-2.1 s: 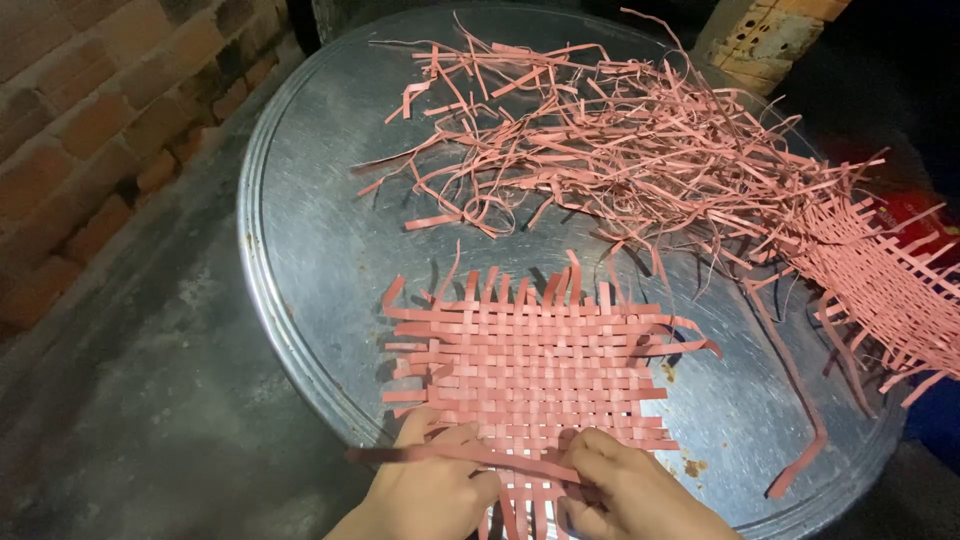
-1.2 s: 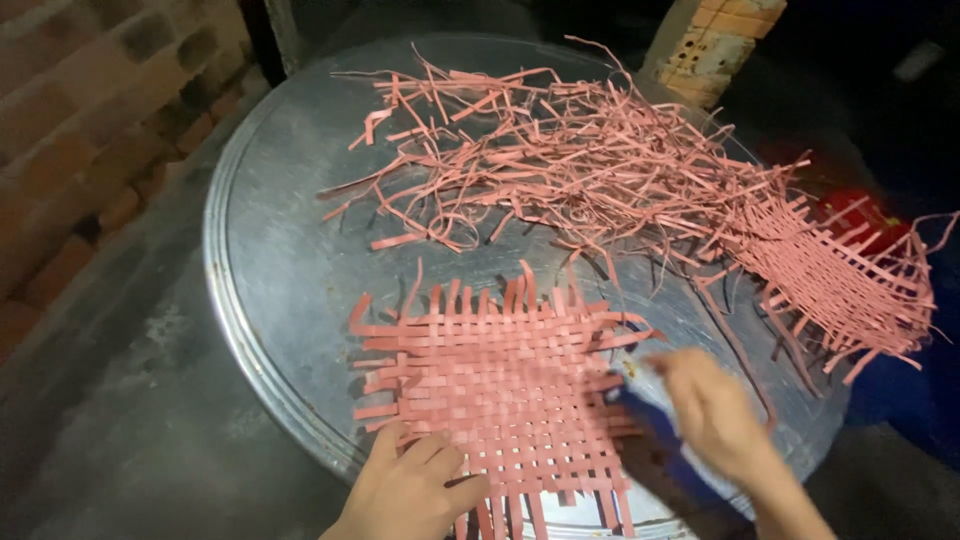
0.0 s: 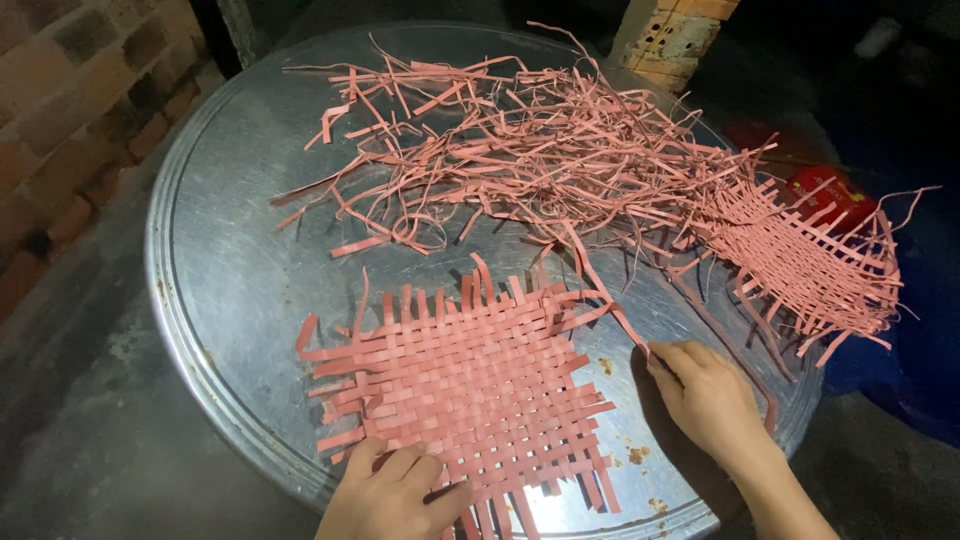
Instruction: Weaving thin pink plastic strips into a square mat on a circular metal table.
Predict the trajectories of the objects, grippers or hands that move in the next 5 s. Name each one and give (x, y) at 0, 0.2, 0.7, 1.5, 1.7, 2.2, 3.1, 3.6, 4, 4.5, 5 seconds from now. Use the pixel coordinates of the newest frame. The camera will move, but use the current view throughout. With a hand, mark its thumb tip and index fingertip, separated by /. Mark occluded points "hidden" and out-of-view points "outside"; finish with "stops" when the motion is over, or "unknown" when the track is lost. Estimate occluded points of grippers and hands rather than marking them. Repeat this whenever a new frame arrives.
square woven pink mat: (465, 396) (465, 396) (462, 395) (454, 397) (457, 399) (461, 392) (449, 363) (450, 358) (448, 358) (433, 353) (426, 355)
long pink plastic strip: (639, 343) (638, 342) (654, 359) stops
left hand: (462, 504)/(452, 495) (454, 497)/(444, 498) (518, 494)/(531, 486) (559, 490)/(542, 472) (572, 490)/(548, 475) (553, 476)/(554, 460) (545, 373)/(551, 384) (531, 365)/(561, 377) (537, 351)/(565, 373) (528, 331)/(507, 356) (529, 335)/(505, 352)
right hand: (652, 366)/(652, 347) (650, 363)/(648, 345) (613, 455)/(603, 445) (607, 477)/(588, 454) (599, 478)/(589, 455) (624, 475)/(604, 446) (608, 394)/(598, 382) (613, 375)/(587, 371) (572, 377)/(575, 342) (560, 340)/(566, 326) (560, 339)/(561, 322)

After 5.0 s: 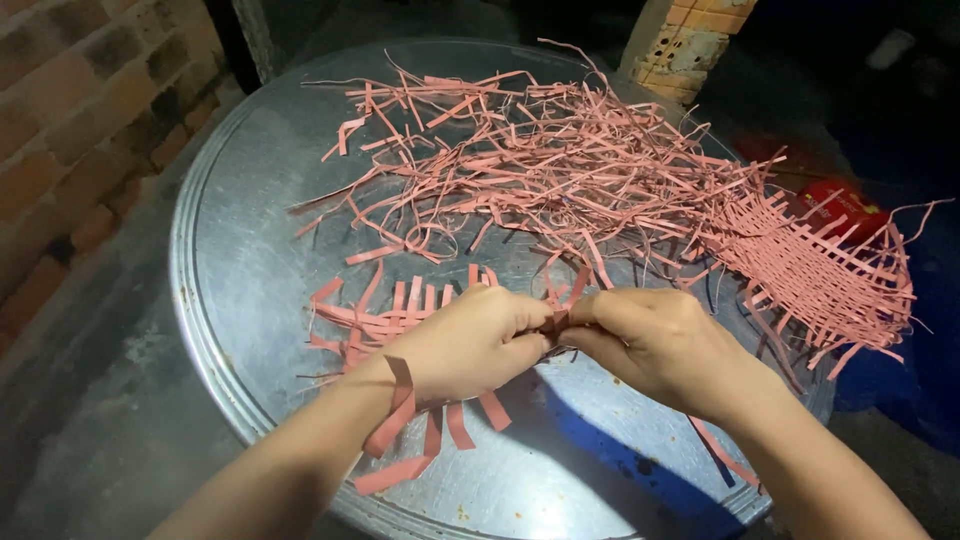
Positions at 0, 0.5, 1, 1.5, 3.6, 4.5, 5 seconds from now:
square woven pink mat: (438, 357) (436, 358) (434, 358) (440, 358) (456, 291) (500, 343) (498, 345)
left hand: (538, 339)/(514, 355) (530, 344)/(513, 366) (519, 343)/(509, 367) (533, 344)/(506, 366) (345, 481)/(362, 460) (429, 400)/(379, 357) (595, 483)/(597, 405)
right hand: (568, 343)/(569, 327) (571, 348)/(576, 334) (574, 345)/(584, 337) (584, 356)/(573, 351) (603, 320)/(599, 309) (618, 357)/(625, 365) (618, 392)/(627, 399)

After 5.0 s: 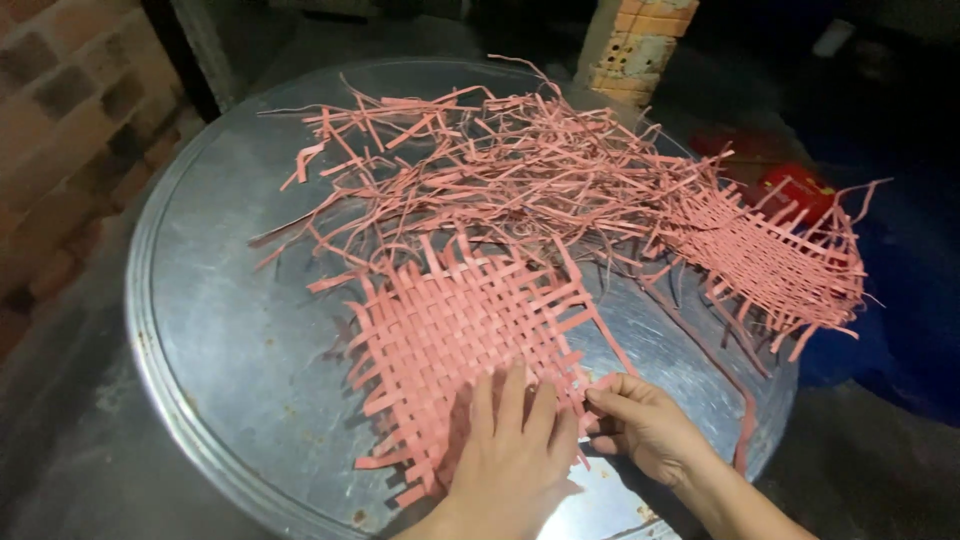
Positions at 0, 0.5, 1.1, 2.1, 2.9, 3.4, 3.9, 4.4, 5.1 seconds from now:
square woven pink mat: (468, 357) (473, 359) (471, 358) (466, 345) (461, 345) (461, 349) (465, 347) (466, 357) (461, 336)
left hand: (571, 484)/(564, 407) (587, 481)/(565, 405) (531, 493)/(500, 424) (520, 460)/(494, 424) (446, 494)/(447, 457) (429, 491)/(439, 472) (439, 476)/(450, 449) (432, 472)/(467, 447) (422, 423)/(436, 410)
right hand: (590, 392)/(599, 398) (591, 395)/(603, 398) (585, 397)/(592, 401) (541, 439)/(518, 430) (526, 433)/(516, 430) (525, 432)/(514, 423) (533, 444)/(513, 430) (563, 504)/(556, 479) (702, 327)/(693, 327)

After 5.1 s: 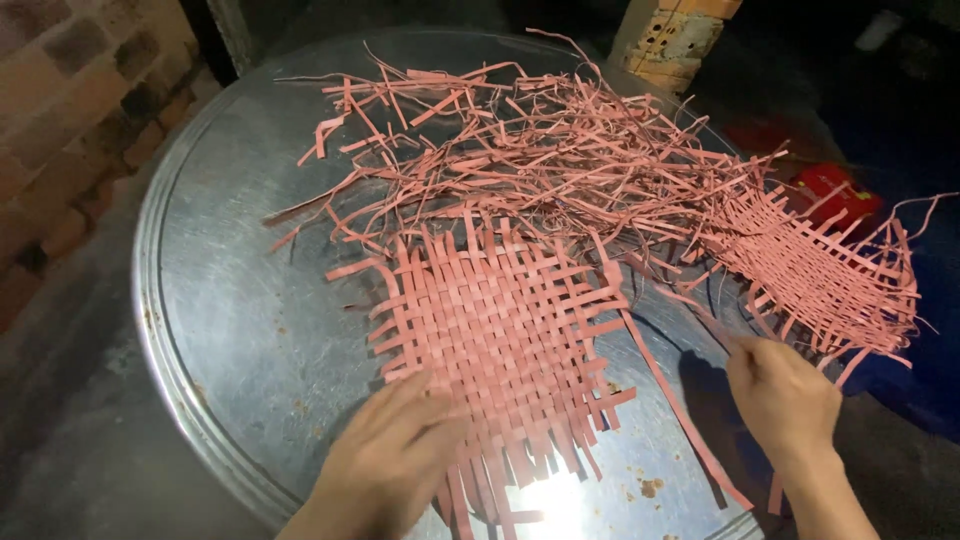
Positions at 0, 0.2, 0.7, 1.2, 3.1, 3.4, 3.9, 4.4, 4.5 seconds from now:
square woven pink mat: (489, 342) (492, 354) (499, 354) (512, 362) (512, 423) (519, 444) (528, 436) (522, 438) (519, 434)
pink plastic strip with bent tip: (698, 312) (666, 322) hidden hidden hidden (688, 371) stops
left hand: (444, 436)/(460, 423) (376, 401)/(374, 392) (403, 374)/(389, 360) (441, 371)/(405, 339) (394, 452)/(395, 458) (394, 468)/(391, 473) (489, 500)/(470, 497) (528, 415)/(568, 401) (549, 406)/(602, 385)
right hand: (744, 344)/(733, 342) (696, 341)/(701, 329) (580, 309)/(588, 300) (576, 301)/(597, 290) (663, 446)/(669, 451) (675, 490)/(669, 483) (658, 494)/(654, 471) (636, 502)/(647, 502) (642, 505)/(648, 497)

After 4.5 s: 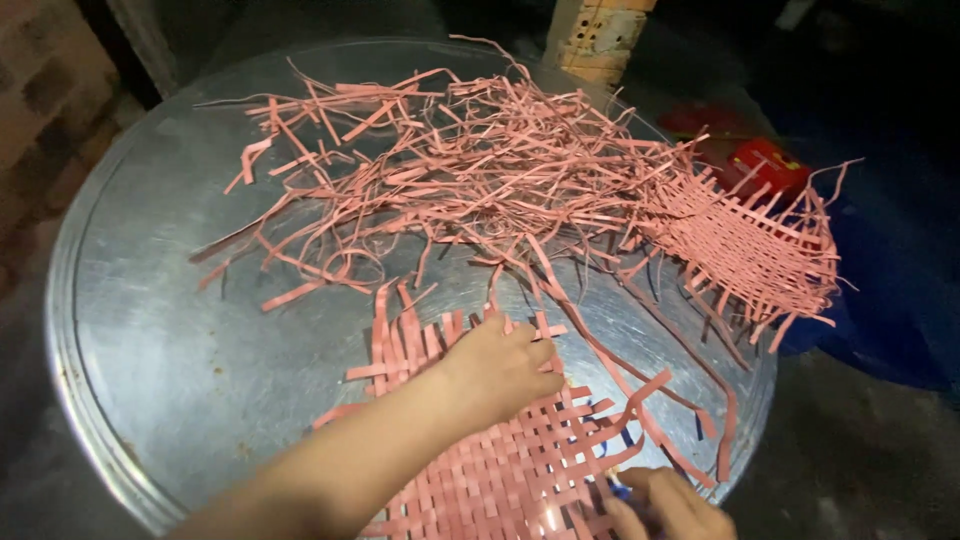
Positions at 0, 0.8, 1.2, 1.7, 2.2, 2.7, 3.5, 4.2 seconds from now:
left hand: (506, 409)/(556, 382) (516, 419)/(562, 403) (513, 419)/(559, 402) (511, 416)/(553, 405) (513, 420)/(544, 402) (512, 405)/(531, 411) (512, 439)/(548, 412) (512, 441)/(544, 415)
right hand: (602, 494)/(609, 485) (576, 511)/(598, 521) (579, 507)/(589, 492) (581, 503)/(593, 490) (584, 513)/(586, 493) unknown

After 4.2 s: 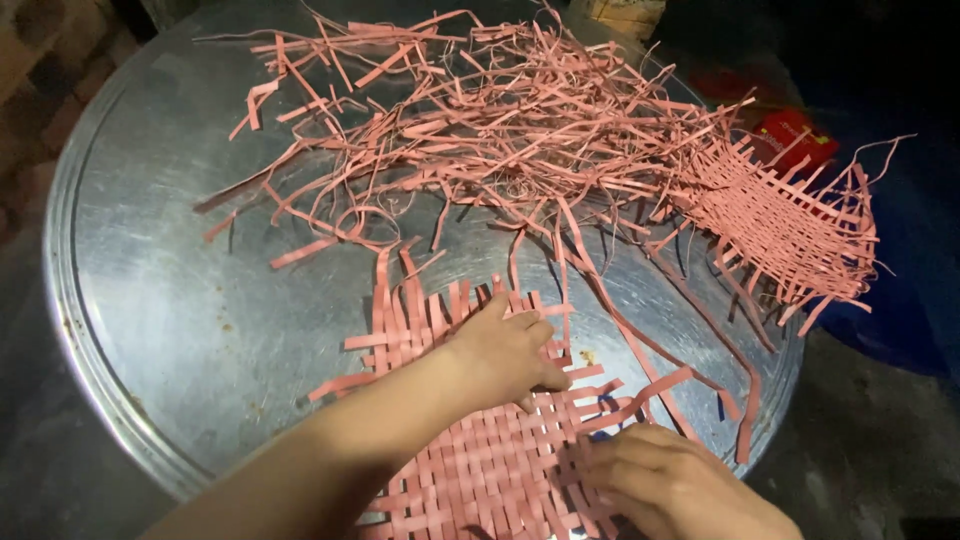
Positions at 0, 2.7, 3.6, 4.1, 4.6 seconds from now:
left hand: (529, 411)/(562, 386) (514, 467)/(569, 383) (516, 457)/(549, 359) stops
right hand: (596, 502)/(577, 484) (924, 442)/(930, 454) (639, 430)/(647, 428) (611, 475)/(593, 449) (606, 468)/(597, 449)

